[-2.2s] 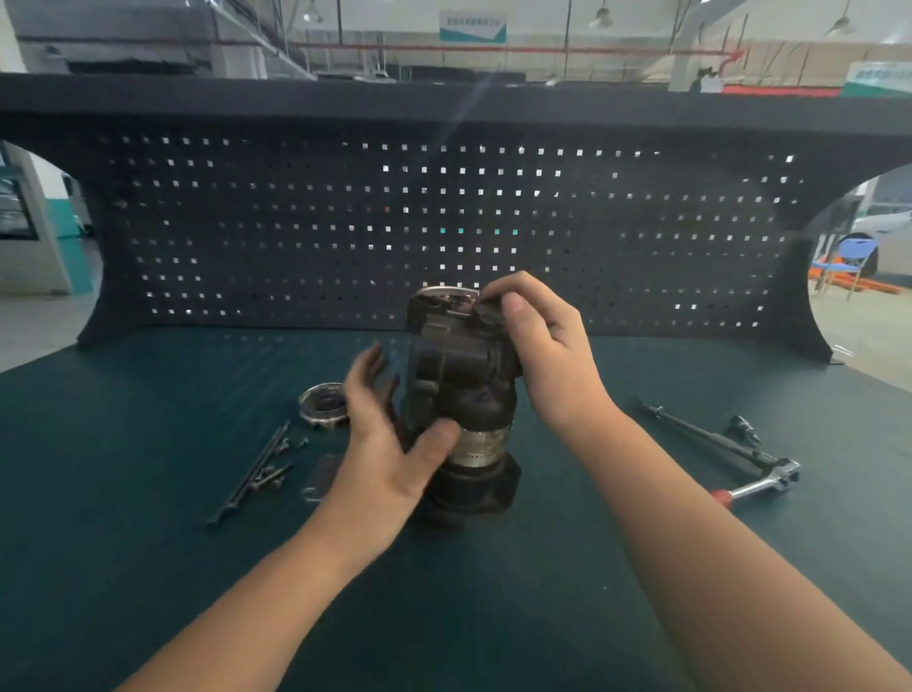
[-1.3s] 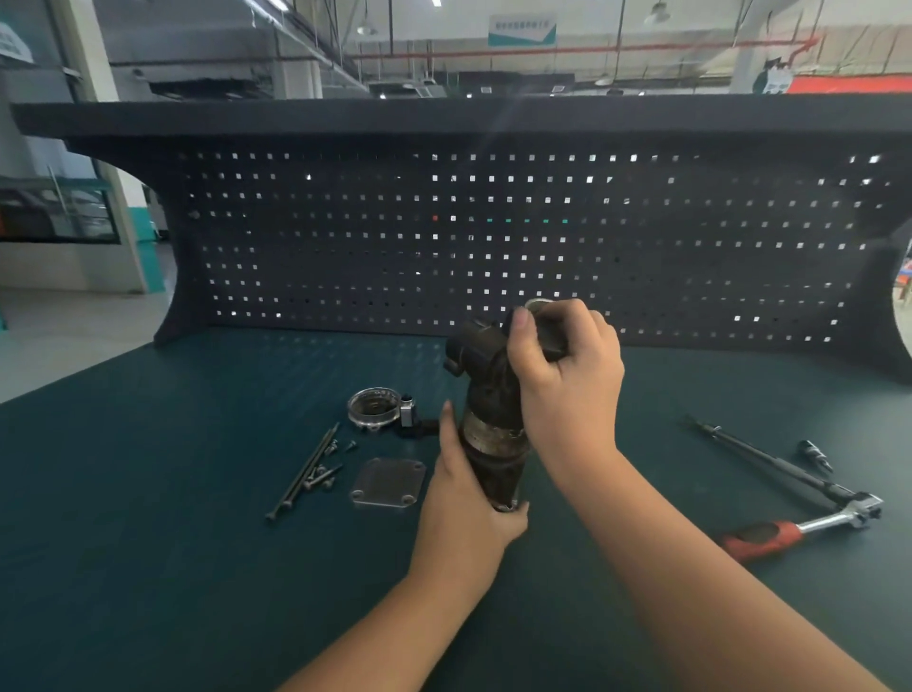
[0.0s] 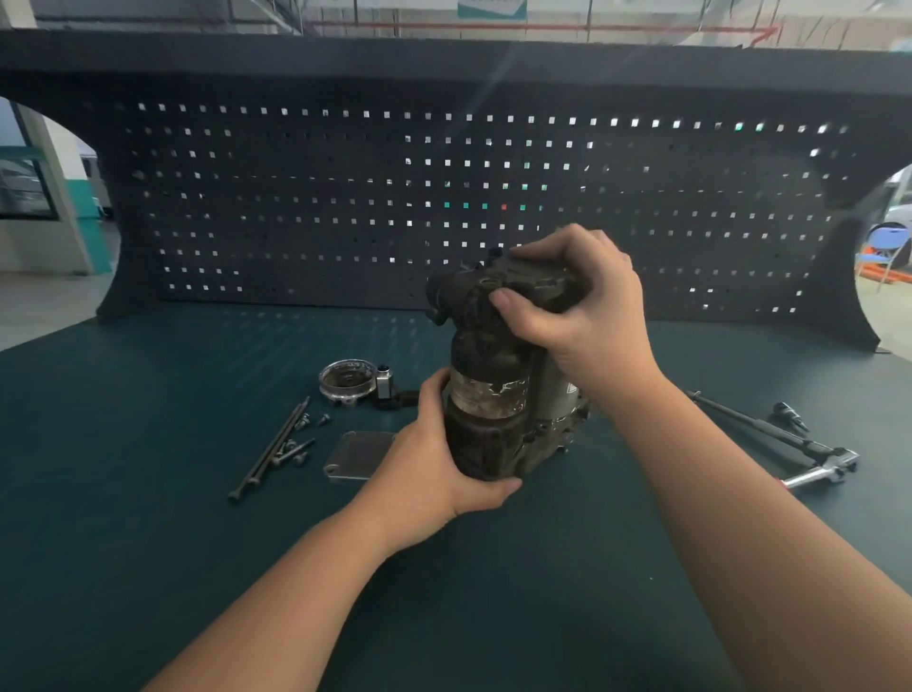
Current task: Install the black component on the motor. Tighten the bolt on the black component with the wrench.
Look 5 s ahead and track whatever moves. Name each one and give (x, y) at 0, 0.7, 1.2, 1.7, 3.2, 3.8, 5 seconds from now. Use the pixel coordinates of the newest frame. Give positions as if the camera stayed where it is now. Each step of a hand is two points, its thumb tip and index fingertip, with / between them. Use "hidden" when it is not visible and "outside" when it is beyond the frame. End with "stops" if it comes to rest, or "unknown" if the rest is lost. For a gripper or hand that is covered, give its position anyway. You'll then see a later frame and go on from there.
motor with black component: (510, 368) (507, 364) (514, 364) (515, 367) (527, 371) (534, 372) (544, 369)
left hand: (518, 486)/(464, 365) (522, 476)/(469, 378) (523, 472)/(500, 414) (349, 372)/(340, 386) (492, 398)/(499, 379) (494, 408)/(516, 386) (596, 302)/(591, 221)
right hand: (486, 288)/(511, 259) (481, 287)/(517, 267) (502, 284)/(503, 251) (520, 282)/(508, 254) (519, 272)/(512, 258) (521, 273)/(511, 262) (586, 230)/(553, 185)

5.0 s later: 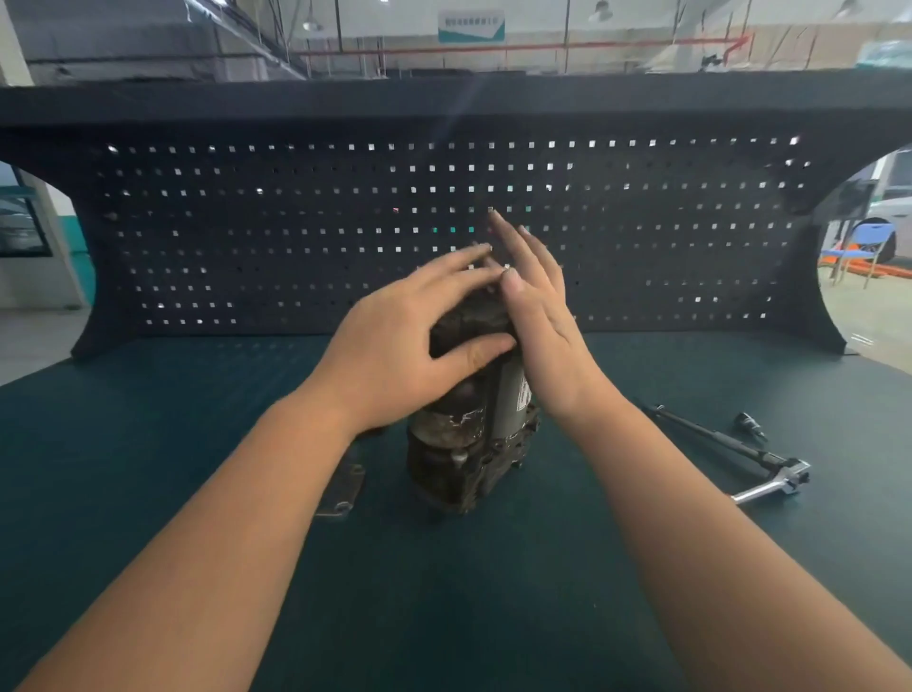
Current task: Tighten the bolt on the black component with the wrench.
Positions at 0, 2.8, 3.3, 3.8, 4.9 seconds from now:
red-handled ratchet wrench with extension: (757, 491) hidden (591, 139) (602, 127) (594, 154)
left hand: (511, 337)/(508, 257) (534, 362)/(531, 286) (538, 371)/(525, 293) (536, 372)/(525, 290) (540, 357)/(523, 295)

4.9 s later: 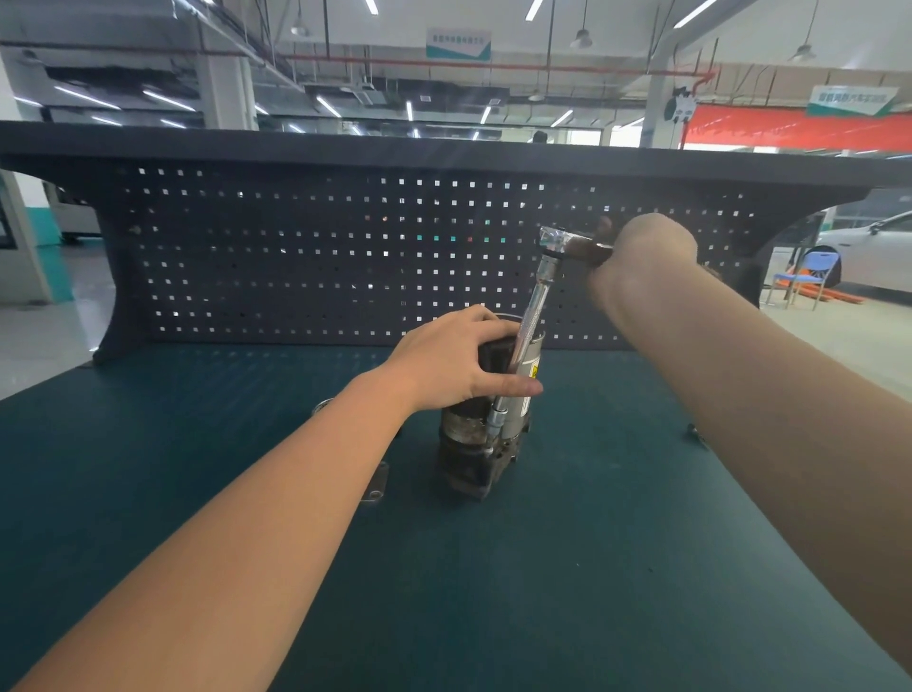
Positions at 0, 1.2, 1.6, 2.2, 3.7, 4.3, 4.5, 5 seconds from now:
motor with black component: (484, 411) (477, 418) (489, 420) (497, 433) (495, 423) (492, 412) (496, 414) (510, 426)
red-handled ratchet wrench with extension: (587, 250) (547, 273) (590, 267) (516, 243) (613, 248) (648, 266) (654, 267) (678, 283)
short steel bolt: hidden hidden hidden hidden (515, 441) (518, 446) (527, 441) (536, 452)
left hand: (546, 381)/(529, 332) (499, 339)/(477, 368) (528, 333)/(565, 356) (510, 357)/(511, 374) (532, 325)/(519, 331) (520, 350)/(521, 348) (526, 342)/(534, 337) (588, 352)/(545, 372)
right hand: (579, 232)/(582, 239) (498, 261)/(506, 266) (538, 237)/(573, 224) (515, 251)/(516, 246) (563, 228)/(581, 232) (623, 253)/(645, 256) (627, 253)/(649, 257) (639, 264)/(652, 266)

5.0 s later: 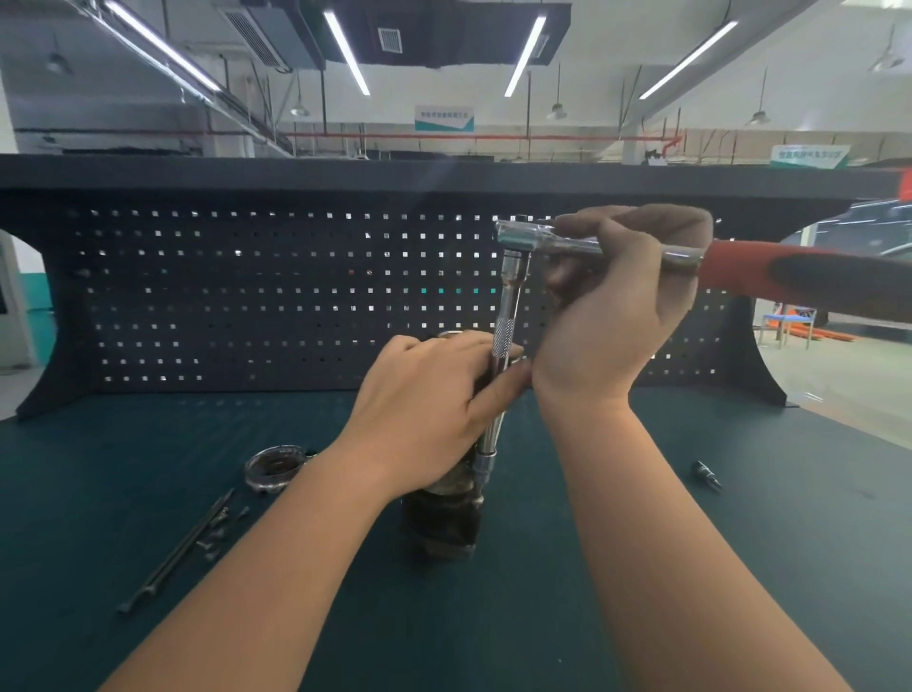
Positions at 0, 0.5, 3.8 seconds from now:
motor with black component: (450, 464) (433, 458) (426, 452)
red-handled ratchet wrench with extension: (648, 254) (555, 224) (549, 228)
short steel bolt: (479, 497) (451, 481) (441, 480)
left hand: (541, 355)/(499, 393) (459, 320)/(498, 390) (459, 329)/(478, 353)
right hand: (596, 235)/(612, 233) (505, 168)/(493, 201) (515, 212)/(527, 167)

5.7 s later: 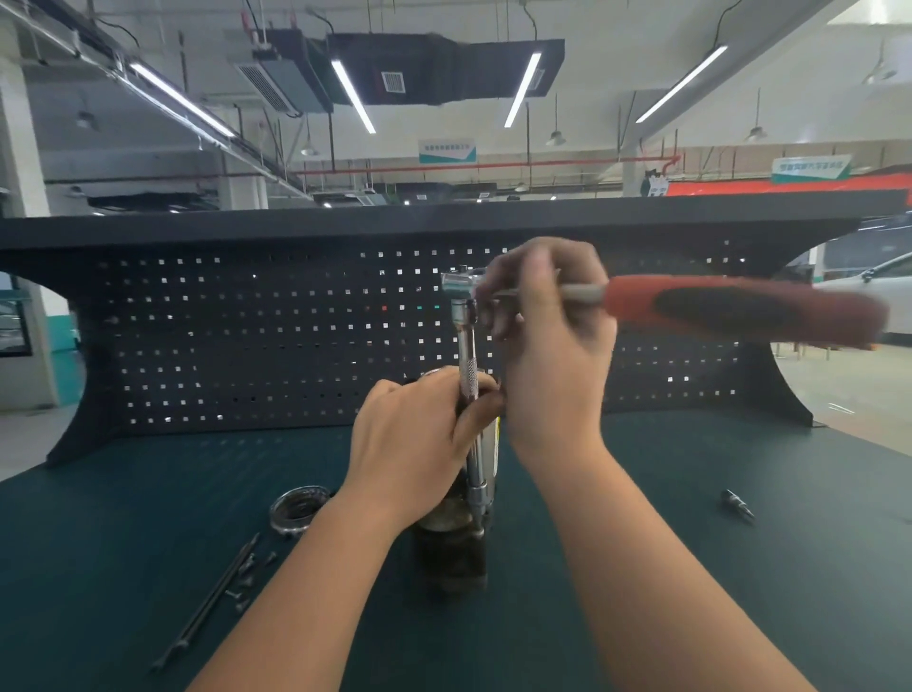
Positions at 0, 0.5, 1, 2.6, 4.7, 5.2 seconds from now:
motor with black component: (456, 497) (459, 503) (453, 514) (450, 517) (448, 511) (454, 529)
red-handled ratchet wrench with extension: (577, 294) (603, 292) (497, 323) (506, 305) hidden (379, 350)
left hand: (511, 379)/(512, 421) (498, 379)/(485, 418) (459, 402)/(463, 428) (479, 398)/(468, 415) (449, 407)/(455, 424) (453, 417)/(454, 379)
right hand: (527, 249)/(515, 270) (565, 259)/(561, 237) (431, 275)/(426, 282) (464, 288)/(456, 286) unknown

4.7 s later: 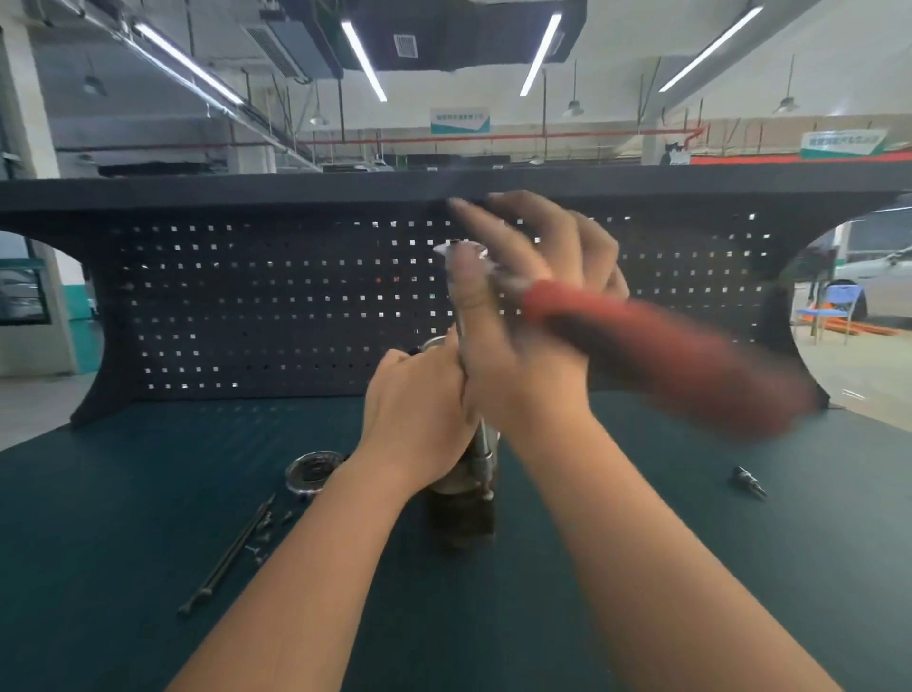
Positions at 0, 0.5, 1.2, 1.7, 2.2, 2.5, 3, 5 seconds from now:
motor with black component: (463, 474) (467, 493) (468, 474) (465, 462) (462, 451) (459, 450) (460, 454) (463, 477)
red-handled ratchet wrench with extension: hidden (399, 311) (530, 292) (546, 305) (562, 316) (595, 347) (600, 316) (551, 342)
left hand: (466, 372)/(471, 389) (468, 385)/(469, 347) (482, 375)/(485, 398) unknown

